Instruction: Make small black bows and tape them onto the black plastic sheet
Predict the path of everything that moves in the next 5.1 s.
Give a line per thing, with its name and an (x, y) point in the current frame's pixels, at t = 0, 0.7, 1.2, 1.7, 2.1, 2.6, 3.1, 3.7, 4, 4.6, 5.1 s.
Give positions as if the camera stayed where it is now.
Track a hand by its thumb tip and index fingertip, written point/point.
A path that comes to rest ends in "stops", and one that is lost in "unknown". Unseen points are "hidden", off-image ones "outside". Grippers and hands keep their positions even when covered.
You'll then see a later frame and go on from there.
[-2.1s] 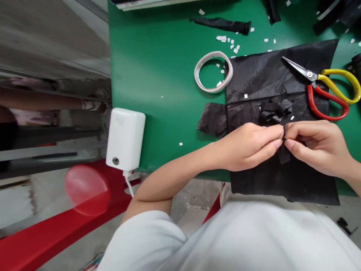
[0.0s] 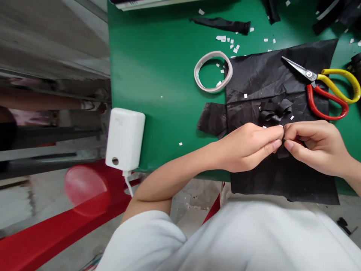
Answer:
small black bow: (283, 142) (283, 141) (283, 142) (283, 142) (284, 142) (284, 142) (284, 142) (283, 141) (283, 141) (289, 133) (294, 123)
left hand: (284, 145)/(268, 152) (280, 146)/(268, 152) (281, 147)/(269, 152) (281, 146)/(268, 153) (282, 147)/(269, 153) (282, 146)/(268, 153) (283, 145)/(270, 153) (285, 142)/(271, 154) (282, 140)/(271, 152) (258, 103)/(260, 109) (282, 138)/(290, 139)
right hand: (281, 145)/(291, 154) (282, 145)/(293, 154) (282, 146)/(294, 155) (282, 146)/(293, 156) (283, 144)/(292, 155) (283, 144)/(293, 155) (285, 144)/(294, 154) (284, 144)/(291, 154) (284, 144)/(292, 153) (290, 133)/(295, 145) (295, 128)/(296, 138)

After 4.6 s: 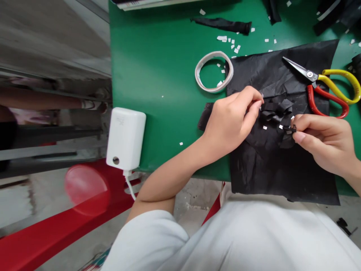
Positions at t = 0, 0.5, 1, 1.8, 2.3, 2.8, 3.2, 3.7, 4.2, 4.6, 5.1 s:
small black bow: (289, 133) (295, 123) (293, 131) (290, 129) (288, 125) (285, 127) (283, 129) (287, 127) (283, 111) (286, 100) (293, 101)
left hand: (259, 103)/(260, 109) (283, 138)/(290, 139) (289, 148)/(289, 147) (288, 145)/(281, 148) (294, 142)/(273, 138) (287, 137)/(268, 140) (284, 137)/(269, 141) (288, 135)/(277, 131) (268, 129)/(269, 126) (255, 142)/(258, 139) (259, 139)/(258, 139)
right hand: (291, 133)/(296, 145) (296, 128)/(297, 138) (291, 130)/(294, 139) (293, 128)/(295, 140) (291, 124)/(293, 137) (292, 125)/(292, 138) (284, 129)/(289, 136) (294, 120)/(297, 130) (290, 114)/(289, 117) (296, 111)/(291, 100) (299, 110)/(303, 93)

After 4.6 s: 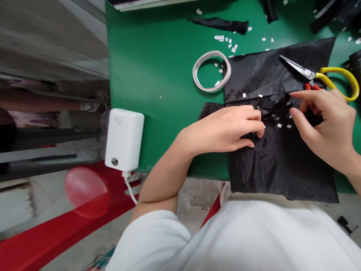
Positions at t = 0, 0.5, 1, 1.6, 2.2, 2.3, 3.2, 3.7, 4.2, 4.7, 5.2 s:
white tape roll: (212, 72) (212, 72) (213, 71) (227, 40) (248, 57) (247, 57) (259, 64) (258, 65) (249, 66) (214, 76) (205, 77)
red and yellow scissors: (314, 78) (314, 78) (316, 78) (324, 72) (306, 92) (307, 91) (301, 102) (301, 102) (305, 99) (323, 76) (316, 79)
small black bow: (284, 99) (291, 99) (284, 104) (284, 104) hidden hidden hidden hidden hidden hidden hidden
left hand: (253, 141)/(257, 138) (258, 138)/(256, 138) (236, 84)/(227, 80) (236, 61)/(224, 49) (259, 91)/(256, 70) (257, 92)/(256, 71) (268, 105)/(273, 95) (267, 105)/(272, 95) (258, 99)/(267, 96) (225, 89)/(230, 66) (245, 132)/(261, 130)
right hand: (294, 109)/(288, 99) (297, 108)/(301, 91) (315, 103)/(333, 76) (314, 92)/(336, 72) (295, 107)/(312, 92) (297, 106)/(312, 92) (298, 108)/(311, 99) (305, 106)/(312, 102) (308, 101)/(317, 100) (316, 91)/(334, 76) (313, 92)/(329, 77)

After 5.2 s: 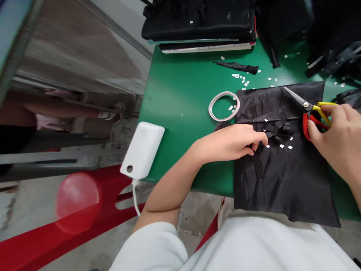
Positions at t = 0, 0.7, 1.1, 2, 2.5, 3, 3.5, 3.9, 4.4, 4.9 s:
black ribbon strip: (269, 138) (279, 149) (284, 141) (283, 142) (282, 143) (278, 142) (282, 144) (283, 146) (286, 153) (285, 150)
left hand: (252, 149)/(265, 148) (278, 153)/(286, 137) (281, 142)/(280, 141) (291, 148)/(273, 138) (290, 146)/(269, 139) (289, 145)/(267, 141) (290, 146)/(274, 141) (288, 150)/(275, 151) (290, 157)/(282, 162) (291, 154)/(279, 160)
right hand: (310, 119)/(321, 108) (280, 156)/(282, 160) (285, 148)/(287, 146) (287, 146)/(281, 142) (288, 148)/(276, 145) (285, 151)/(275, 142) (285, 156)/(275, 146) (284, 155)/(278, 145) (287, 149)/(290, 158) (288, 147)/(290, 146)

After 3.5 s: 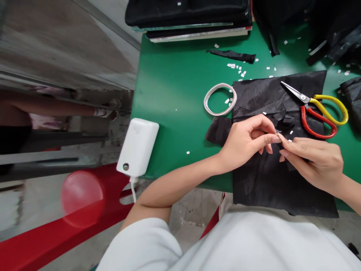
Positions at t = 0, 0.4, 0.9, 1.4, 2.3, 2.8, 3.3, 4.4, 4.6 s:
black ribbon strip: (280, 139) (282, 141) (285, 148) (284, 145) stops
left hand: (289, 140)/(273, 136) (288, 145)/(274, 146) (289, 152)/(280, 157) (291, 149)/(277, 155) (288, 151)/(277, 156) (287, 150)/(277, 156) (286, 151)/(278, 156) (283, 149)/(280, 149) (283, 148)/(279, 150)
right hand: (284, 151)/(273, 141) (283, 150)/(277, 140) (287, 144)/(289, 153) (287, 142)/(289, 141) (286, 147)/(285, 153) (287, 147)/(285, 153) (285, 146)/(286, 151) (286, 146)/(286, 152) (286, 148)/(285, 154)

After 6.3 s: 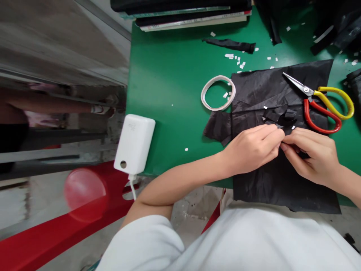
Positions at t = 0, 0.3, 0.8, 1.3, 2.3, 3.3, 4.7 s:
black ribbon strip: (281, 142) (281, 142) (283, 141) (282, 140) (282, 139) (285, 139) (291, 141)
left hand: (278, 141)/(277, 148) (280, 143)/(277, 148) (277, 140)/(278, 145) (276, 141)/(277, 147) (280, 143)/(278, 149) (270, 141)/(272, 150) (296, 155)/(282, 152)
right hand: (283, 147)/(279, 149) (284, 146)/(279, 149) (285, 144)/(280, 148) (282, 144)/(280, 149) (283, 144)/(283, 151) (294, 139)/(295, 149) (293, 138)/(293, 146)

